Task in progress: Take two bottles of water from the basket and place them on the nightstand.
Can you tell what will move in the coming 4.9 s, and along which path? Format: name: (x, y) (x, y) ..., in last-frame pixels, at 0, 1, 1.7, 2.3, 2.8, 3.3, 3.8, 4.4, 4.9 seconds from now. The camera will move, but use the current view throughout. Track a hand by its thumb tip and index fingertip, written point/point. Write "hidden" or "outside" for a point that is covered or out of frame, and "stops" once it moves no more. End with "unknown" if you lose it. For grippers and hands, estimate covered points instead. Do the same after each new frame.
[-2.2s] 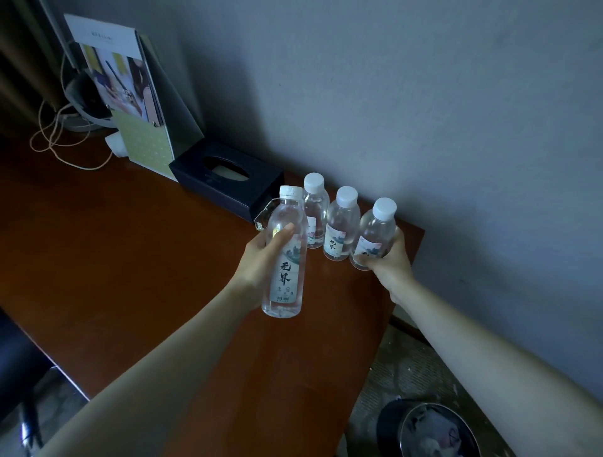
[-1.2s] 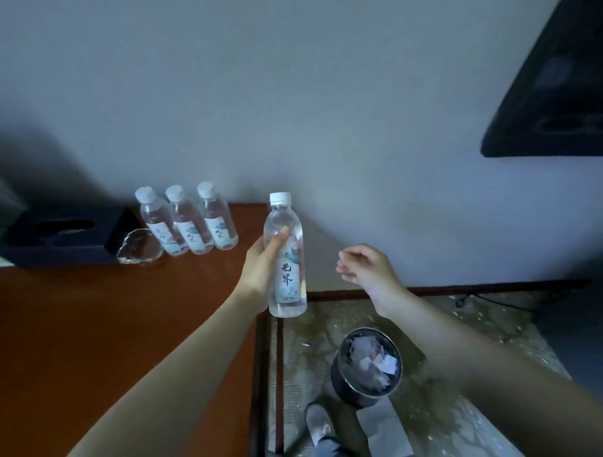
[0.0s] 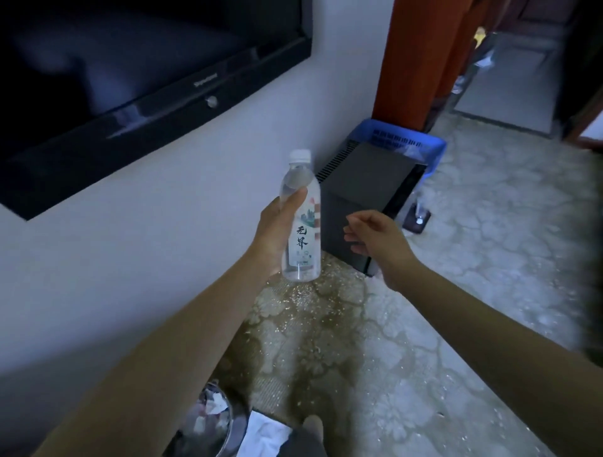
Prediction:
clear water bottle with white cap: (301, 219) (426, 119) (454, 82) (459, 56) (468, 53) (445, 54) (450, 41) (451, 41) (425, 52)
left hand: (306, 193)/(312, 204) (436, 98)/(439, 110) (461, 65)/(463, 76) (466, 42)/(467, 53) (469, 36)/(468, 48) (442, 41)/(443, 50) (449, 27)/(445, 40) (445, 32)/(447, 37) (420, 42)/(419, 49)
right hand: (350, 217)/(346, 221) (464, 136)/(464, 134) (491, 84)/(493, 82) (494, 58)/(498, 55) (508, 49)/(514, 43) (486, 43)/(489, 38) (475, 34)/(479, 31) (457, 39)/(458, 34) (429, 52)/(426, 54)

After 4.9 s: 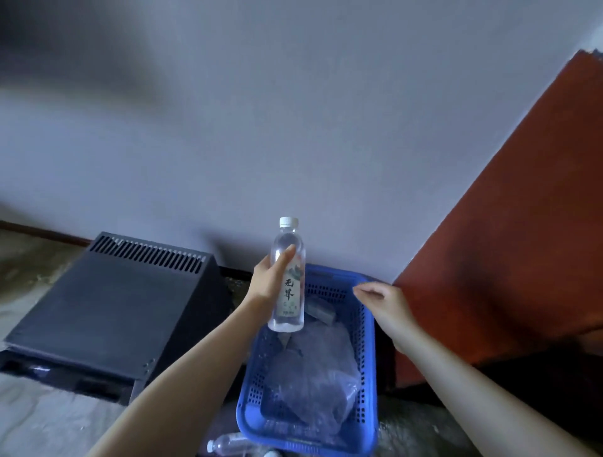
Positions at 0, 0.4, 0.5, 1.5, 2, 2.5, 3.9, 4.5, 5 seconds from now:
clear water bottle with white cap: (287, 277) (299, 305) (299, 313) (286, 341) (288, 346) (283, 346) (289, 325) (273, 266) (174, 341)
clear water bottle with white cap: (320, 309) (320, 309) (320, 309) (320, 309) (315, 315) (313, 315) hidden (323, 272) (278, 319)
left hand: (293, 249)/(295, 261) (304, 283)/(305, 292) (304, 292)/(305, 301) (291, 327)/(292, 331) (294, 333)/(295, 335) (291, 330)/(289, 333) (292, 308)/(297, 312) (288, 233)/(289, 239) (164, 280)/(194, 277)
right hand: (353, 292)/(349, 290) (346, 318)/(349, 302) (339, 325)/(343, 309) (311, 331)/(316, 317) (320, 327)/(326, 312) (320, 327)/(324, 312) unknown

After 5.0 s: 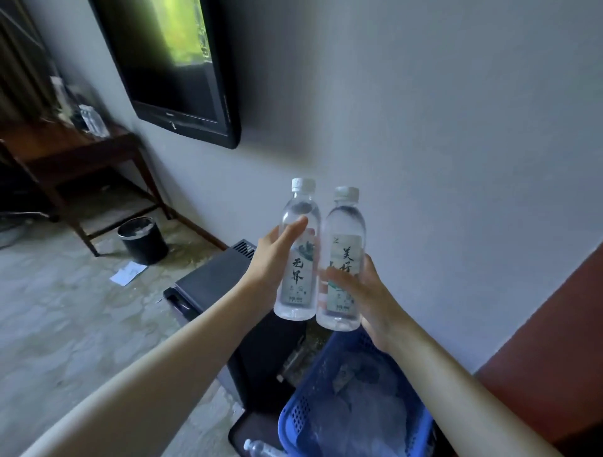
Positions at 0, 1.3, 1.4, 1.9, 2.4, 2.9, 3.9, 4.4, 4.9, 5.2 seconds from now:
clear water bottle with white cap: (299, 253) outside outside outside outside outside outside outside outside outside
clear water bottle with white cap: (342, 262) (9, 240) (7, 228) outside outside outside outside outside outside outside
left hand: (309, 221)/(312, 236) outside outside outside outside outside outside outside outside outside
right hand: (318, 273)/(329, 249) outside/(13, 240) outside/(7, 231) outside outside outside outside outside outside outside

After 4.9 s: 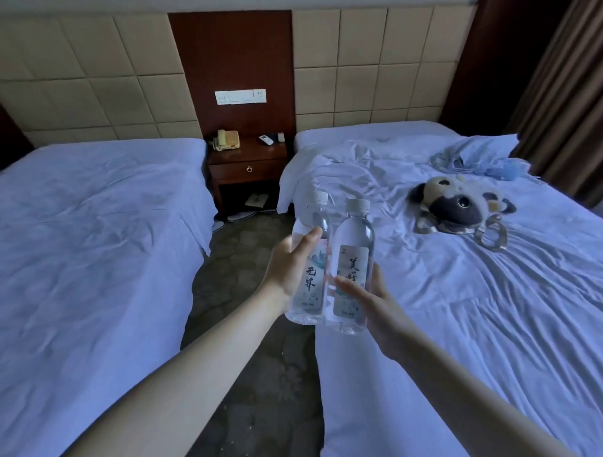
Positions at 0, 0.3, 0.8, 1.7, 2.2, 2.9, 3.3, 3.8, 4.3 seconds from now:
clear water bottle with white cap: (310, 260) (281, 219) (273, 162) (241, 121) (239, 105) (232, 91) (239, 95) (243, 114) (244, 128)
clear water bottle with white cap: (351, 269) (315, 224) (299, 165) (257, 122) (253, 106) (245, 97) (249, 99) (253, 121) (253, 133)
left hand: (326, 227)/(327, 241) (291, 186)/(297, 203) (278, 141)/(285, 154) (242, 105)/(249, 115) (239, 91)/(244, 102) (235, 84)/(238, 86) (243, 90)/(241, 94) (247, 114)/(244, 111) (246, 128)/(244, 127)
right hand: (332, 281)/(345, 258) (299, 230)/(311, 216) (290, 169)/(295, 164) (250, 122)/(256, 122) (247, 106)/(252, 107) (239, 97)/(244, 97) (244, 101)/(248, 100) (247, 124)/(251, 122) (248, 135)/(253, 133)

